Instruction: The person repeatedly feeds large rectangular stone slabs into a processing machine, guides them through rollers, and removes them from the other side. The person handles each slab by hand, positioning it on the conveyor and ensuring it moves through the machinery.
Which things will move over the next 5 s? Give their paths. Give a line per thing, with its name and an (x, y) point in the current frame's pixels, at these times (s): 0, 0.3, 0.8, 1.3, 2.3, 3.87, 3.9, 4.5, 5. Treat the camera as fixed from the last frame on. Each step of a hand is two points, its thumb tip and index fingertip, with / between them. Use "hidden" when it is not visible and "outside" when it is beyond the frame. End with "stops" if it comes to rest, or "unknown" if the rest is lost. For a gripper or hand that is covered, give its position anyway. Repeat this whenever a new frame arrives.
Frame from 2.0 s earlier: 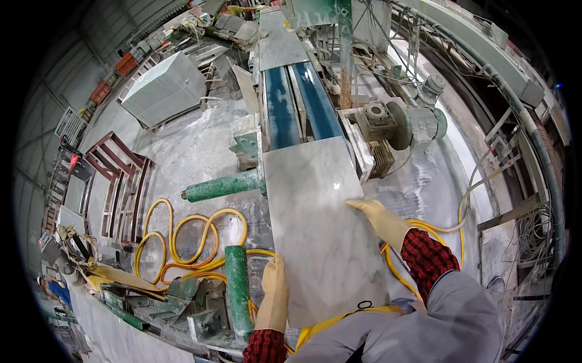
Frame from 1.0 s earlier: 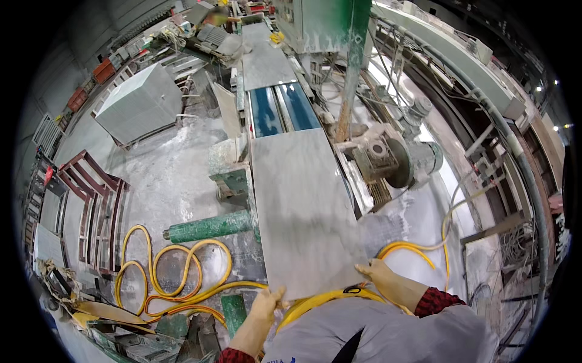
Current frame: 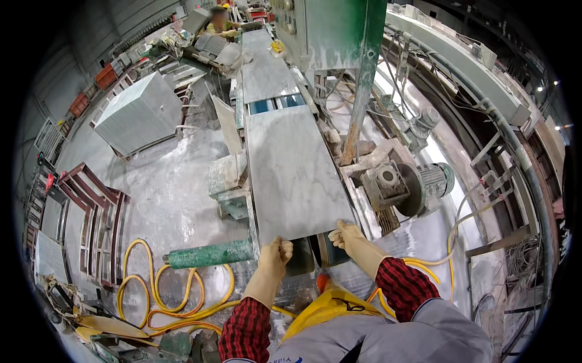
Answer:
white marble slab: (291, 167) (292, 151) (287, 137) (284, 134) (293, 161) hidden hidden hidden hidden
left hand: (278, 236)/(285, 242) (281, 223)/(283, 227) (272, 206)/(281, 209) (268, 198)/(279, 202) (208, 355)/(221, 347) outside stops
right hand: (339, 220)/(331, 234) (335, 203)/(326, 215) (330, 191)/(323, 200) (311, 186)/(311, 195) (206, 297)/(210, 287) outside outside outside outside

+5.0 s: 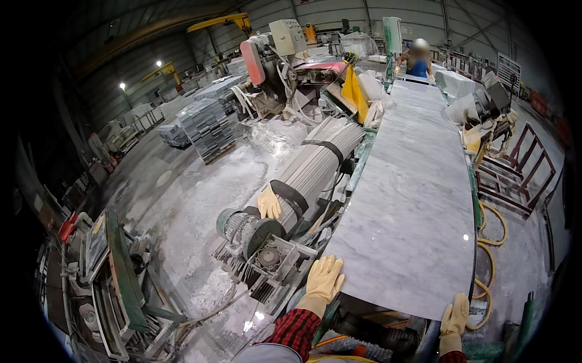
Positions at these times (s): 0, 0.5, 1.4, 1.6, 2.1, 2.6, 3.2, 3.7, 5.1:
white marble slab: (402, 269) (401, 271) (399, 274) (399, 275) (398, 277) (397, 277) (397, 278) (396, 279) (393, 284)
left hand: (343, 276)/(340, 262) (342, 277)/(339, 262) (339, 280)/(337, 265) (340, 281)/(337, 267) (338, 282)/(336, 267) (337, 284)/(335, 268) (337, 285)/(334, 270) (336, 286)/(333, 271) (333, 290)/(332, 275)
right hand: (451, 307)/(459, 295) (452, 309)/(458, 297) (451, 311)/(457, 299) (451, 312)/(457, 300) (451, 314)/(457, 301) (451, 315)/(456, 303) (450, 317)/(456, 305) (449, 318)/(456, 306) (448, 322)/(455, 310)

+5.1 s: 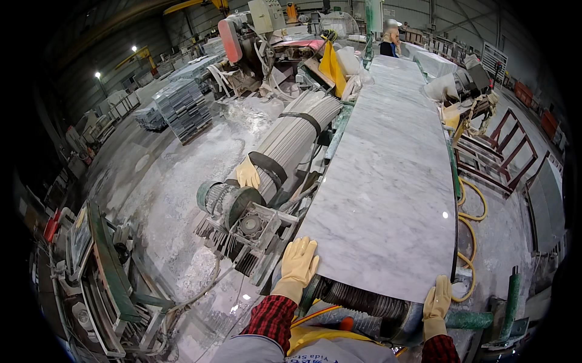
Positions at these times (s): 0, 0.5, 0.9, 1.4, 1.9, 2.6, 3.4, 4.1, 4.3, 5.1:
white marble slab: (376, 250) (376, 252) (375, 253) (376, 255) (375, 257) (374, 258) (373, 260) (373, 262) (373, 262) (373, 267)
left hand: (317, 258)/(315, 242) (317, 260)/(314, 244) (315, 261)/(313, 246) (315, 263)/(312, 248) (313, 264)/(311, 250) (311, 266)/(310, 253) (310, 269)/(308, 255) (308, 272)/(307, 258) (307, 272)/(306, 257) (326, 240)/(323, 221)
right hand: (435, 290)/(440, 277) (434, 292)/(440, 279) (434, 292)/(439, 281) (434, 294)/(439, 283) (433, 296)/(439, 285) (432, 299)/(438, 287) (431, 301)/(437, 290) (431, 304)/(437, 292) (429, 306)/(436, 294) (430, 266)/(441, 250)

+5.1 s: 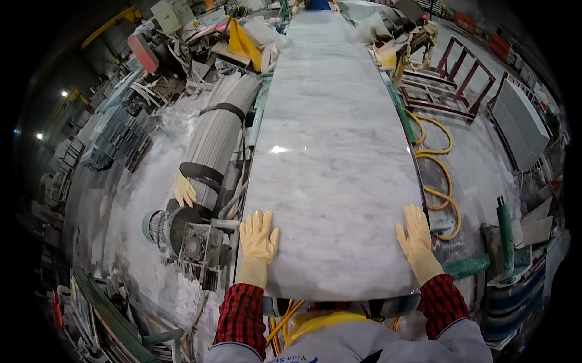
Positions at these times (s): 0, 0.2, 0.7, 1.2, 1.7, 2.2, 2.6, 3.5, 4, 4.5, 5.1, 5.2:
white marble slab: (335, 247) (334, 247) (330, 246) (340, 250) (334, 247) (338, 282) (349, 286) (486, 316) (482, 323) (497, 319) (523, 298) (526, 293)
left hand: (276, 232)/(267, 213) (276, 232)/(268, 213) (279, 230)/(270, 212) (266, 269)/(263, 250) (261, 269)/(262, 251) (280, 263)/(282, 238) (292, 259)/(283, 243) (465, 296)/(454, 296) (475, 302)/(464, 299) (484, 297)/(477, 300) (501, 283)/(496, 286) (500, 281)/(494, 286)
right hand: (400, 227)/(408, 207) (402, 218)/(410, 198) (406, 256)/(418, 240) (379, 291)/(399, 282) (344, 272)/(339, 268) (333, 317)/(322, 320) (318, 324)/(322, 310) (492, 335)/(490, 331) (471, 351)/(484, 340) outside/(455, 361) (490, 342)/(485, 341) (491, 342)/(485, 339)

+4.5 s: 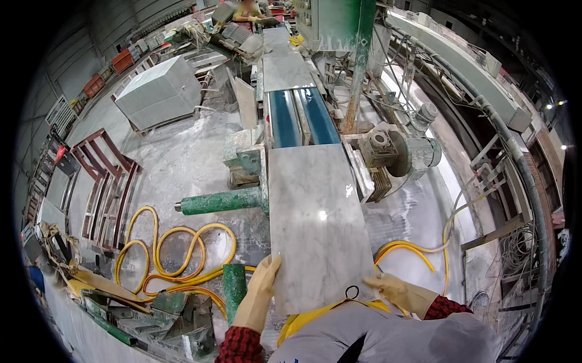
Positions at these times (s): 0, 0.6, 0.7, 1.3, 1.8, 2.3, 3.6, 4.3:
white marble slab: (318, 222) (306, 154) (302, 145) (301, 139) (298, 129) (297, 133) hidden hidden
left hand: (278, 263)/(283, 266) (271, 217)/(275, 221) (269, 217)/(276, 221) (275, 203)/(282, 208) (274, 189)/(280, 193) (273, 185)/(278, 187) outside/(313, 359) outside
right hand: (371, 283)/(365, 282) (356, 205)/(353, 211) (356, 206)/(350, 214) (340, 188)/(330, 202) (337, 175)/(328, 188) (336, 172)/(328, 183) (250, 282)/(258, 290) outside

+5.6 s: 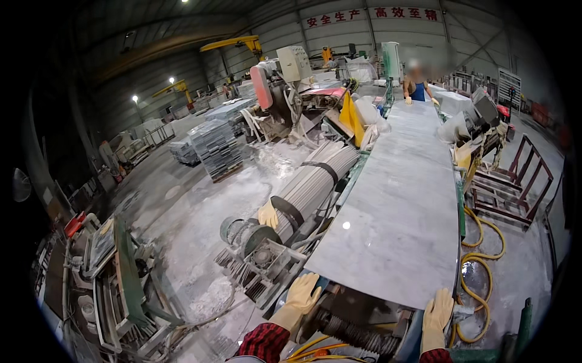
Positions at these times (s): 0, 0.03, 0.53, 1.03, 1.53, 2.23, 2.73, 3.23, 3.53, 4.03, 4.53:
left hand: (320, 287)/(318, 276) (322, 284)/(319, 273) (331, 271)/(329, 258) (330, 273)/(329, 260) (328, 274)/(327, 261) (327, 275)/(325, 262) (324, 277)/(324, 264) (318, 276)/(319, 264) stops
right hand: (434, 301)/(441, 291) (434, 301)/(441, 291) (438, 308)/(446, 297) (439, 309)/(446, 298) (437, 310)/(445, 299) (435, 312)/(444, 301) (433, 313)/(442, 302) (431, 313)/(440, 302) (430, 314)/(439, 303) (428, 314)/(438, 303) (418, 334)/(430, 322)

